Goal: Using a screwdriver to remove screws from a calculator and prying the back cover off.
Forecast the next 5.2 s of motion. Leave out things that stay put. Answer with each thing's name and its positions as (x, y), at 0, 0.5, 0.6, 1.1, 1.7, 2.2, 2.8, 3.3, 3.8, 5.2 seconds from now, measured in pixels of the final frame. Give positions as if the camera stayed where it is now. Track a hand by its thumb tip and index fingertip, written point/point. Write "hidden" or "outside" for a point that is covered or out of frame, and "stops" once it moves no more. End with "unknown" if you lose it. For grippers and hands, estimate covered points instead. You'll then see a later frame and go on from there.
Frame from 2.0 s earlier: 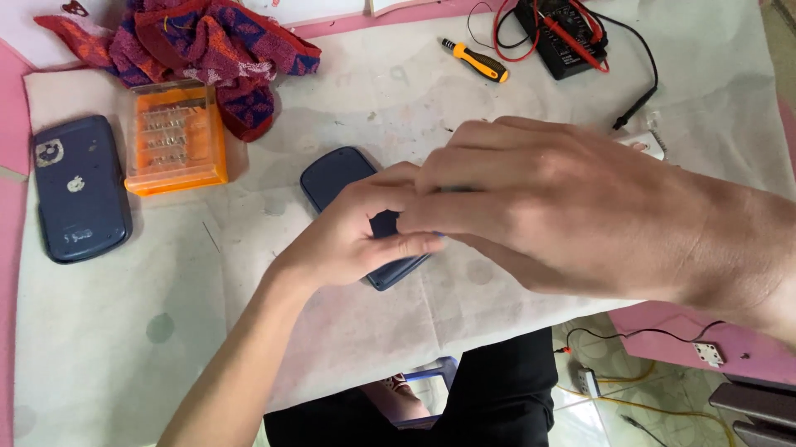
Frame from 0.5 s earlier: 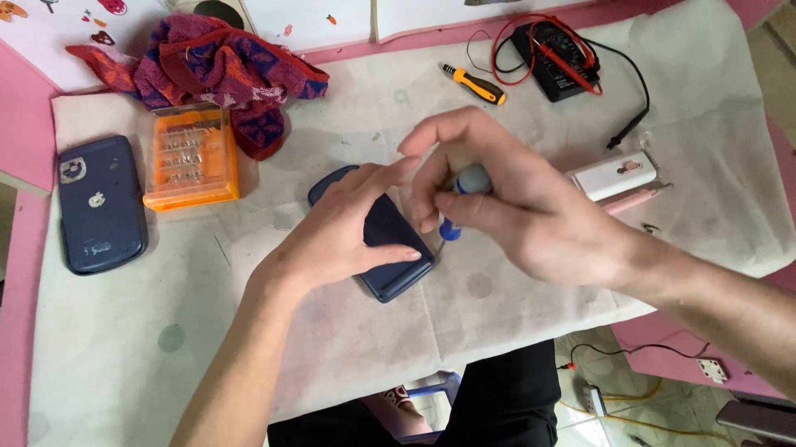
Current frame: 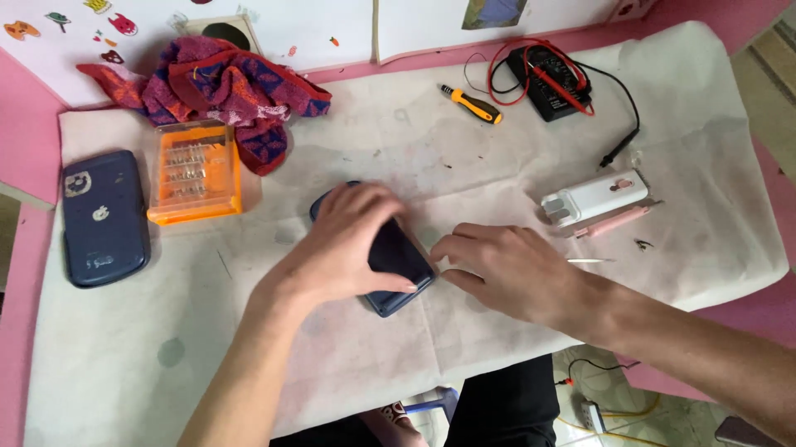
dark blue calculator: (376, 248) (366, 247) (366, 247) (366, 247) (366, 247) (366, 247) (388, 220) (380, 214) (382, 213) (376, 219)
blue and grey screwdriver: hidden hidden hidden hidden (571, 191) (474, 174) (516, 156) (428, 139) (419, 152) hidden
left hand: (410, 292)/(408, 216) (335, 235)/(301, 139) (329, 233)/(293, 139) (320, 211)/(290, 137) (278, 190)/(298, 170) (313, 257)/(385, 202) (394, 259)/(363, 200) (369, 267)/(366, 186) stops
right hand: (453, 274)/(440, 258) (431, 265)/(427, 259) (431, 267)/(427, 263) (432, 265)/(433, 264) (459, 178)/(453, 160) (468, 150)/(422, 127) (509, 117)/(537, 124) (439, 72)/(437, 94) (417, 99)/(425, 117) (365, 218)/(356, 187)

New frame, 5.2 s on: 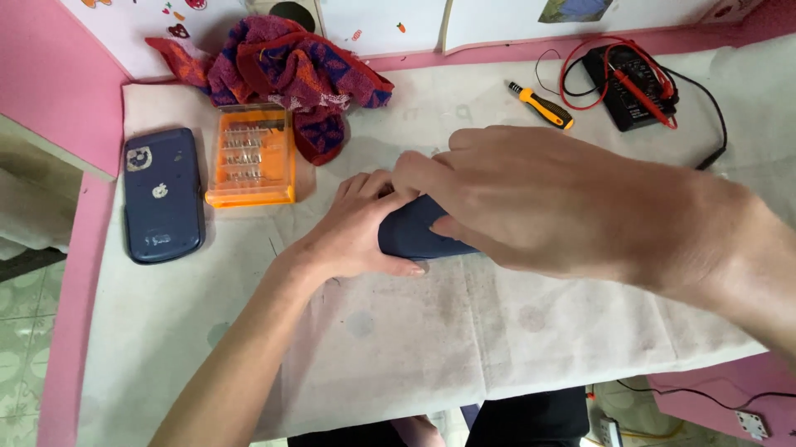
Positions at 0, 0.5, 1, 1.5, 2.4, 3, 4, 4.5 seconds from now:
dark blue calculator: (435, 228) (437, 235) (435, 244) (445, 237) (439, 245) (436, 240) (434, 244) (430, 241)
blue and grey screwdriver: hidden (453, 231) hidden hidden hidden (457, 214) (470, 200) (479, 211)
left hand: (418, 276)/(426, 197) (417, 281)/(426, 201) (451, 224)/(456, 219) (469, 220)/(450, 219) (470, 237)/(443, 235) (487, 226)/(460, 224) (485, 239)/(477, 209) (507, 239)/(494, 202)
right hand: (439, 236)/(432, 201) (516, 214)/(440, 232) (455, 198)/(438, 174) (443, 208)/(436, 167) (440, 234)/(463, 203) (434, 156)/(520, 181) (451, 216)/(489, 184) (508, 170)/(531, 160)

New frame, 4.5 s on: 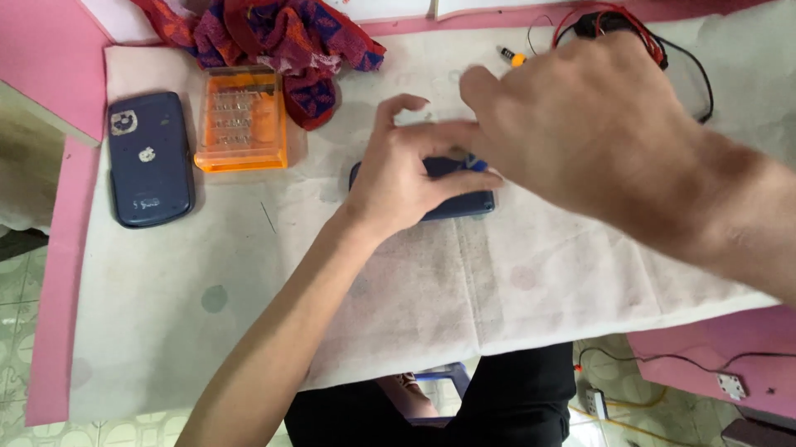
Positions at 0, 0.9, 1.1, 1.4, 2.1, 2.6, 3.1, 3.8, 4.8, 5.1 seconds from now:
dark blue calculator: (425, 189) (442, 189) (441, 191) (443, 190) (448, 197) (447, 194) (446, 195) (446, 201) (439, 183) (435, 181)
blue and grey screwdriver: (474, 163) (454, 140) (457, 144) (456, 155) (464, 136) (470, 147) (463, 149) (455, 143) (452, 132) (470, 131)
left hand: (501, 189)/(488, 152) (477, 181)/(467, 140) (479, 174)/(474, 158) (485, 167)/(455, 159) (481, 162)/(439, 168) (476, 182)/(463, 151) (469, 181)/(461, 170) (482, 181)/(439, 176) (445, 159)/(455, 165) (473, 171)/(465, 148)
right hand: (503, 120)/(525, 108) (450, 145)/(482, 115) (493, 141)/(500, 132) (441, 115)/(528, 131) (425, 182)/(509, 107) (483, 166)/(483, 147) (461, 172)/(463, 147) (424, 169)/(472, 97) (452, 123)/(459, 74) (447, 136)/(469, 90)

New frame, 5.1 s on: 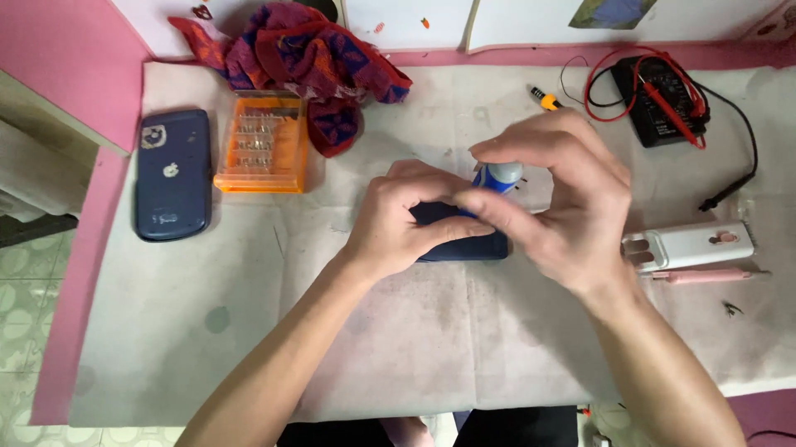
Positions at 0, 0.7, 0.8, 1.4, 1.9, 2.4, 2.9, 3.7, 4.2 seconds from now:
blue and grey screwdriver: (485, 189) (485, 186) (488, 187) (484, 187) (481, 189) (486, 190) (494, 190) (461, 207) (471, 196)
left hand: (485, 226)/(480, 201) (477, 221)/(476, 195) (479, 221)/(470, 201) (482, 223)/(479, 203) (473, 220)/(483, 201) (469, 222)/(486, 177) (481, 229)/(480, 203) (457, 234)/(449, 233) (461, 215)/(460, 226)
right hand: (459, 197)/(486, 153) (503, 190)/(505, 140) (493, 198)/(507, 138) (494, 199)/(509, 142) (502, 189)/(516, 150) (509, 182)/(509, 135) (485, 194)/(488, 145) (487, 211)/(451, 180) (482, 197)/(485, 160)

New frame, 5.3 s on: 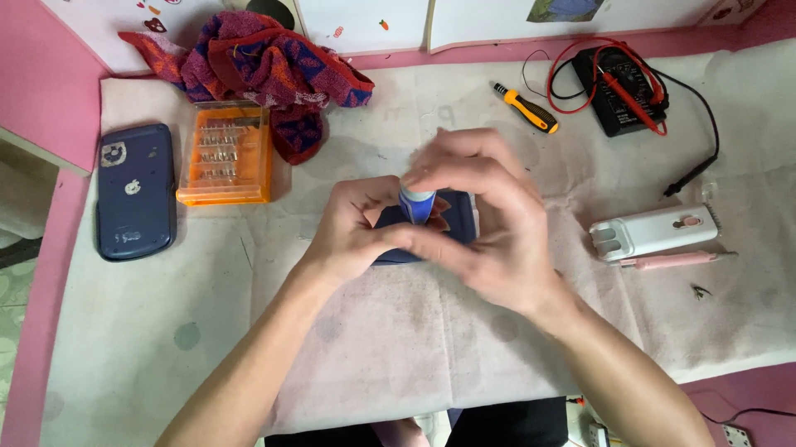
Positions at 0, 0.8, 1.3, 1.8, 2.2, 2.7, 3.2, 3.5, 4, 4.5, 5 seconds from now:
blue and grey screwdriver: (417, 207) (445, 191) (433, 193) (441, 199) (434, 196) (430, 201) (433, 192) (432, 196) (461, 168) (555, 134) (636, 109)
left hand: (431, 227)/(427, 217) (418, 213)/(429, 150) (443, 224)/(412, 209) (441, 230)/(423, 204) (441, 220)/(423, 203) (441, 229)/(422, 203) (429, 231)/(425, 194) (436, 222)/(416, 201) (399, 185)/(388, 188) (417, 249)/(416, 248) (424, 235)/(416, 231)
right hand: (393, 239)/(416, 182) (423, 201)/(470, 160) (402, 215)/(456, 162) (409, 212)/(449, 160) (411, 211)/(447, 156) (405, 223)/(442, 155) (413, 215)/(456, 141) (403, 221)/(466, 118) (465, 166)/(500, 91) (576, 109)/(618, 40) (672, 79)/(736, 16)

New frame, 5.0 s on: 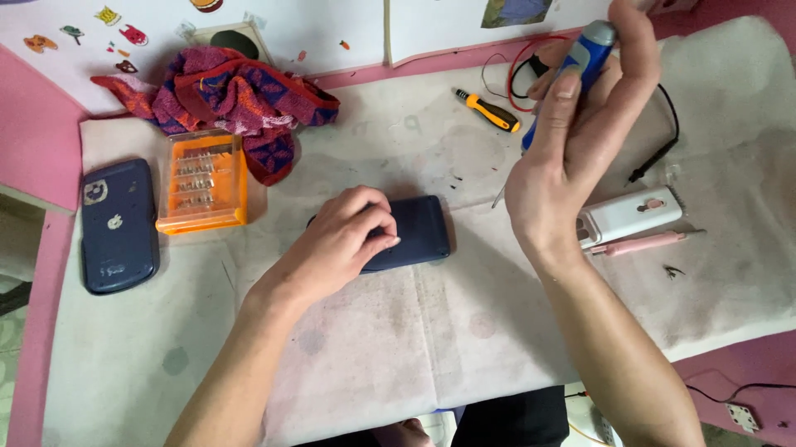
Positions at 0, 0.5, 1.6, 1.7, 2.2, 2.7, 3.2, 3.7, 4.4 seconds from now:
blue and grey screwdriver: (553, 106) (565, 77) (400, 168) (395, 171) (392, 170) (408, 160) (379, 166) (362, 189) (352, 176)
left hand: (394, 241)/(386, 238) (441, 170)/(454, 176) (362, 297)/(363, 225) (361, 296)/(364, 224) stops
right hand: (578, 75)/(624, 14) (565, 72)/(596, 17) (402, 147)/(435, 113) (394, 155)/(429, 117) (394, 157)/(427, 118) (408, 133)/(446, 100) (377, 168)/(397, 122) (362, 172)/(362, 175) (331, 114)/(330, 141)

